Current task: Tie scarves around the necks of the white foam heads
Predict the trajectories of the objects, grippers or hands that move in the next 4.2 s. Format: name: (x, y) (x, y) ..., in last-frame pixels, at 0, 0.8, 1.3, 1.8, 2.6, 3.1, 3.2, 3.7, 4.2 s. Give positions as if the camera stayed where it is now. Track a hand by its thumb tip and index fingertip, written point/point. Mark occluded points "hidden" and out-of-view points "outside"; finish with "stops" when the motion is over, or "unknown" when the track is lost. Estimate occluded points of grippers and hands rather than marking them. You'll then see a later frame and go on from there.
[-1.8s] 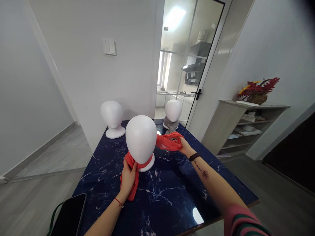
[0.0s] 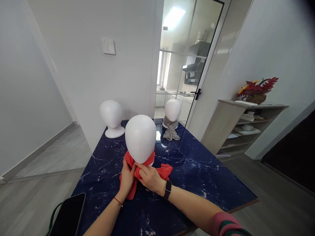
coral red scarf: (140, 167) (147, 165) (143, 164) (135, 160) (145, 164) (141, 169) (140, 176) (140, 176) (139, 174)
left hand: (136, 162)/(132, 159) (133, 167)/(131, 157) (122, 164)/(121, 157) (117, 145)/(116, 142) (132, 168)/(132, 161) unknown
right hand: (138, 176)/(138, 173) (134, 168)/(128, 158) (135, 168)/(130, 160) (136, 169)/(131, 160) (133, 167)/(130, 157) (149, 194)/(153, 187) (146, 193)/(149, 189) (145, 176)/(144, 177) (139, 177)/(138, 177)

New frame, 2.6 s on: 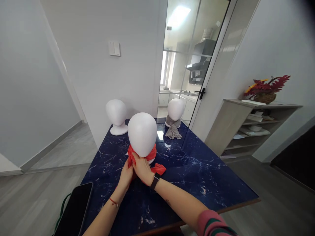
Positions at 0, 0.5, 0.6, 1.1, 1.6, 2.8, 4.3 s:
coral red scarf: (147, 159) (143, 163) (142, 170) (142, 170) (141, 169) (143, 176) (143, 167)
right hand: (135, 162)/(133, 153) (150, 187)/(154, 181) (147, 185)/(150, 182) (147, 170)/(146, 172) (141, 171)/(140, 171) (143, 171)/(143, 172) (146, 171)/(143, 165)

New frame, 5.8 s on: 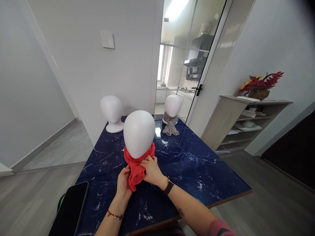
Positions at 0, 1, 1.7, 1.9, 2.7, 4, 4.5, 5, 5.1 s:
coral red scarf: (138, 167) (138, 163) (137, 161) (136, 160) (141, 164) (144, 166) (142, 166) (148, 164) (149, 163)
left hand: (133, 169)/(134, 162) (133, 165)/(135, 165) (127, 167)/(126, 169) (118, 168)/(115, 172) unknown
right hand: (139, 173)/(140, 171) (146, 157)/(143, 158) (151, 152)/(150, 157) (153, 151)/(152, 156) (135, 187)/(141, 182) (159, 153)/(156, 151) (155, 153)/(152, 151) (156, 150)/(155, 147) (156, 150)/(154, 148)

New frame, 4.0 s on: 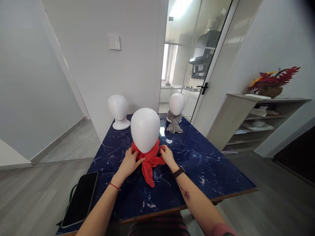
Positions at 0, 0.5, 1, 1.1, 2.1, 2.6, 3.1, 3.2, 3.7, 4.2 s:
coral red scarf: (148, 161) (147, 160) (152, 158) (153, 157) (197, 132) (195, 133) stops
white foam head: (145, 131) (145, 131) (143, 129) (145, 128) (200, 115) (197, 115) (194, 115) stops
left hand: (143, 157)/(140, 154) (135, 148)/(138, 148) (139, 147)/(141, 147) (141, 148)/(142, 146) (142, 150)/(144, 148) (142, 150)/(144, 148) (141, 151)/(143, 149) (144, 152)/(145, 150) (141, 154)/(145, 154) (144, 156)/(148, 157)
right hand: (162, 149)/(160, 147) (159, 149)/(156, 147) (160, 146)/(159, 143) (160, 146)/(158, 144) (203, 130)/(201, 135) unknown

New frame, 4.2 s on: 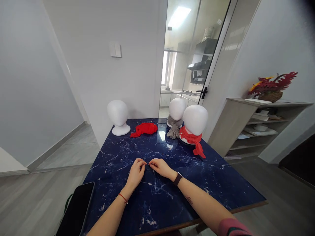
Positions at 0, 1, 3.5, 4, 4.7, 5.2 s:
white foam head: (118, 116) (118, 116) hidden (134, 136) (137, 137) (137, 138)
deep red scarf: (146, 129) (146, 129) (167, 145) (167, 147) (179, 152) (180, 160)
left hand: (144, 164)/(148, 165) (140, 163)/(142, 160) unknown
right hand: (151, 165)/(148, 166) (151, 165)/(149, 167) (173, 146)/(173, 151) (175, 147)/(174, 140) (150, 140)/(150, 139) (174, 143)/(169, 146)

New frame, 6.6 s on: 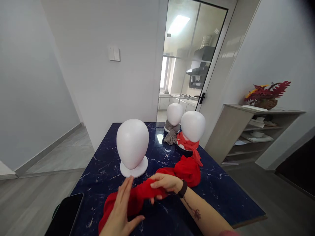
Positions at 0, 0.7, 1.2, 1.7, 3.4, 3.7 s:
deep red scarf: (155, 186) (158, 204) (150, 179) (158, 188) (162, 158) (153, 169)
left hand: (135, 211)/(131, 179) (122, 211)/(131, 220) (118, 208)/(119, 199) outside (99, 154)/(105, 146) (120, 182)/(122, 180)
right hand: (153, 187)/(146, 192) (176, 206)/(165, 214) (176, 169)/(170, 178) (187, 161)/(186, 179) (147, 133)/(147, 135) (149, 159)/(147, 162)

